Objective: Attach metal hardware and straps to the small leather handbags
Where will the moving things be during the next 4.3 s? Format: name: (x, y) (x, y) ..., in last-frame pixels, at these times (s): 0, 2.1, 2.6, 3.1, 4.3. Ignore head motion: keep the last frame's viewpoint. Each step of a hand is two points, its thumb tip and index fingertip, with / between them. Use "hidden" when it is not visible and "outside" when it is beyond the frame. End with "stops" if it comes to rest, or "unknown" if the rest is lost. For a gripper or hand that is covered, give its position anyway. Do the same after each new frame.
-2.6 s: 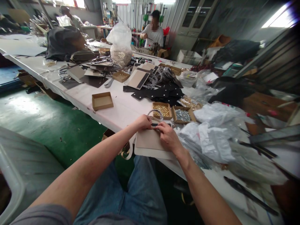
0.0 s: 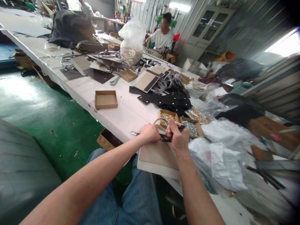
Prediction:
black metal hand tool: (175, 132) (167, 127) (166, 126) (165, 125) (166, 130)
right hand: (170, 121)/(171, 131) (168, 115)/(169, 128) unknown

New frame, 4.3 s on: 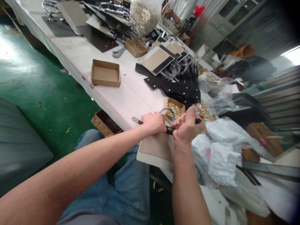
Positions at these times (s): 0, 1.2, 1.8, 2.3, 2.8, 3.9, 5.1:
beige and brown handbag panel with handle: (157, 148) (158, 146) (160, 147) (158, 146) (155, 147) (153, 146) (169, 151)
black metal hand tool: (187, 125) (186, 120) (178, 116) (179, 119) (182, 124) (180, 129) (197, 139)
left hand: (163, 129)/(163, 126) (161, 130)/(161, 126) (160, 129)/(161, 126) (160, 129)/(161, 126) (160, 130)/(161, 126) (161, 130)/(160, 125) (184, 132)/(173, 123)
right hand: (195, 107)/(185, 122) (191, 101)/(186, 115) (180, 97)/(182, 108) unknown

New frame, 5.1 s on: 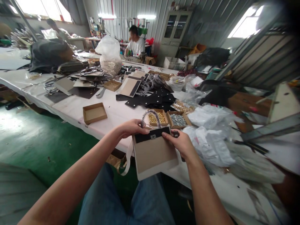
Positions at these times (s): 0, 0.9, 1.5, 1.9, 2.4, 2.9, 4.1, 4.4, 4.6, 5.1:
beige and brown handbag panel with handle: (155, 152) (158, 158) (157, 156) (156, 155) (157, 154) (157, 155) (156, 153) stops
black metal hand tool: (174, 134) (183, 145) (162, 147) (161, 144) (160, 141) (161, 141) (161, 141) (160, 142) stops
left hand: (151, 133)/(145, 130) (149, 151)/(150, 144) (150, 146)/(151, 142) (150, 145)/(151, 142) (152, 144)/(152, 142) (153, 143)/(152, 142) (152, 144)/(151, 144) (151, 141)/(150, 145) stops
right hand: (163, 133)/(167, 132) (174, 131)/(180, 148) (170, 139)/(170, 153) (170, 135)/(170, 150) (161, 131)/(164, 144) (162, 129)/(163, 140) (165, 128)/(165, 141) (165, 128)/(165, 141) (162, 131)/(162, 144) (162, 128)/(163, 141)

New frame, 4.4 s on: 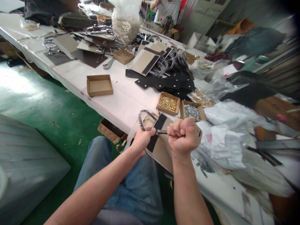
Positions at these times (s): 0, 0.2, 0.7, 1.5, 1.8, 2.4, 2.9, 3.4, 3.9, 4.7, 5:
black metal hand tool: (177, 133) (175, 133) (174, 130) (179, 136) (178, 135) (163, 122) (169, 128) (168, 126) (167, 131) (180, 134) (176, 137)
right hand: (191, 117)/(183, 133) (186, 119)/(179, 135) (185, 116)/(180, 132) (209, 126)/(193, 139) (208, 125)/(193, 137) (165, 104)/(166, 121) (181, 112)/(181, 126) (176, 108)/(175, 124) (170, 115)/(169, 131) (209, 124)/(195, 138) (204, 127)/(191, 142)

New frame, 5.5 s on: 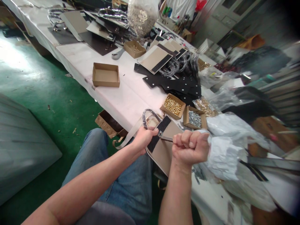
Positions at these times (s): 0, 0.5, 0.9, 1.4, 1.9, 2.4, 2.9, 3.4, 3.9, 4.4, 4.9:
beige and brown handbag panel with handle: (165, 146) (159, 147) (164, 148) (163, 147) (164, 148) (165, 149) (162, 147) (168, 151) (175, 155) (174, 158) (192, 176)
black metal hand tool: (180, 141) (164, 121) (177, 127) (180, 139) (177, 135) (183, 135) (177, 131) (230, 170) (218, 187) (217, 185) (228, 205)
left hand: (163, 130)/(160, 133) (162, 131)/(159, 131) (160, 129)/(156, 128) (159, 129)/(156, 131) unknown
right hand: (207, 132)/(193, 146) (154, 106)/(158, 120) (174, 111)/(176, 124) (205, 128)/(191, 142) (185, 118)/(180, 135) (194, 113)/(188, 132) (189, 114)/(181, 131) (284, 167)/(265, 186) (220, 190)/(226, 195) (217, 190)/(228, 188) (192, 183)/(187, 166)

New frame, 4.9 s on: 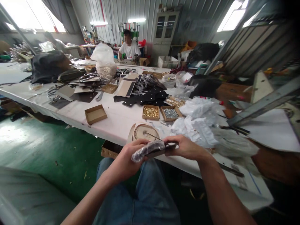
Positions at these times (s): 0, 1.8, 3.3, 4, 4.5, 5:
beige and brown handbag panel with handle: (157, 148) (157, 142) (141, 148) (142, 148) (137, 153) (133, 154)
left hand: (147, 157)/(157, 151) (148, 195)/(135, 149) (125, 137)/(125, 140) (120, 136)/(125, 136) (123, 138)/(128, 136) (119, 140)/(125, 139)
right hand: (163, 153)/(159, 146) (153, 156)/(153, 149) (202, 132)/(200, 132) unknown

